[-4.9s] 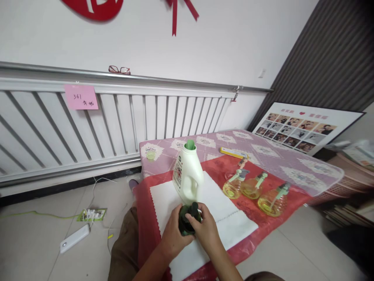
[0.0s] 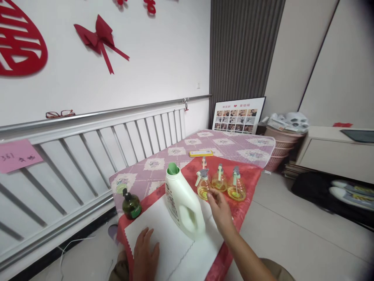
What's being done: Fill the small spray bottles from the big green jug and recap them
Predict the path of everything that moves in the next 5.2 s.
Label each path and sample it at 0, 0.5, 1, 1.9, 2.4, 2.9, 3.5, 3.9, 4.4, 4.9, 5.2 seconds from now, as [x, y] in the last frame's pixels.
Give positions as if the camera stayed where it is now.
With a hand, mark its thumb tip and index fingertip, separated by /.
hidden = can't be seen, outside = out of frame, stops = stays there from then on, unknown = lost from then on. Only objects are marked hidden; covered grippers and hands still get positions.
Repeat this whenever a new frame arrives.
ribbed yellow spray bottle: [204, 189] [204, 190] [212, 196] [172, 265] [169, 267] [169, 266] [169, 268] [170, 265] [168, 264] stops
grey and green trigger spray head: [202, 174] [202, 175] [214, 178] [168, 234] [162, 241] [166, 241] [170, 237] [166, 229] [162, 231] stops
left hand: [154, 243]/[152, 231] [153, 242]/[152, 230] [153, 243]/[152, 230] [180, 279]/[162, 240] [177, 280]/[161, 243] outside/[166, 240] outside/[162, 245] outside/[161, 244] outside/[159, 245] outside/[156, 246] outside/[156, 245]
right hand: [208, 193]/[207, 189] [201, 175]/[203, 171] [211, 183]/[212, 179] [163, 245]/[163, 238] [160, 250]/[163, 244] [157, 256]/[165, 229] [162, 248]/[163, 233] [161, 246]/[164, 235] [159, 246]/[164, 231] [158, 246]/[163, 230] [160, 245]/[160, 236]

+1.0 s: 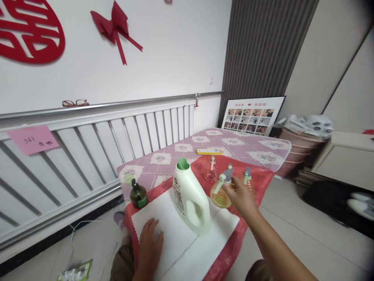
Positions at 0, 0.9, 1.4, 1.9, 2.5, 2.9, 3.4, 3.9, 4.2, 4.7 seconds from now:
ribbed yellow spray bottle: [221, 195] [176, 255] [174, 257] [174, 256] [174, 258] [174, 255] [172, 254] [173, 253] stops
grey and green trigger spray head: [226, 177] [175, 226] [171, 231] [176, 232] [179, 229] [176, 221] [171, 222] [169, 220] [169, 221] [168, 218]
left hand: [158, 233]/[157, 220] [184, 269]/[168, 231] [182, 269]/[167, 234] [187, 280]/[172, 232] [185, 280]/[169, 235] [186, 275]/[167, 234] [184, 272]/[166, 235] [179, 277]/[163, 236] stops
right hand: [222, 182]/[222, 179] [171, 236]/[171, 229] [168, 240]/[171, 235] [166, 245]/[174, 222] [170, 239]/[171, 224] [170, 236]/[172, 226] [168, 236]/[172, 223] [167, 236]/[171, 222] [169, 235]/[168, 228] [169, 231]/[169, 225]

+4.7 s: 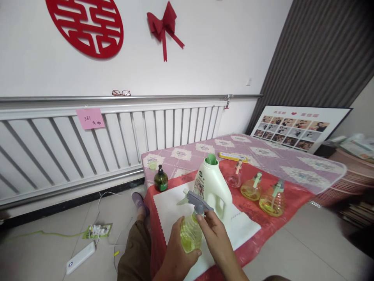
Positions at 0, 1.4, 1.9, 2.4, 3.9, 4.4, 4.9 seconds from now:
big pale green jug: [212, 187] [212, 187] [212, 187] [212, 187] [212, 187] [214, 191] [215, 195]
ribbed yellow spray bottle: [191, 234] hidden [171, 224] [172, 224] [186, 176] [191, 162] [195, 157]
grey and green trigger spray head: [198, 202] [250, 208] [330, 225] [288, 219] [262, 216] stops
right hand: [198, 213]/[195, 209] [233, 210]/[236, 205] [293, 218]/[302, 218] [270, 213]/[270, 215] [237, 217]/[235, 209] unknown

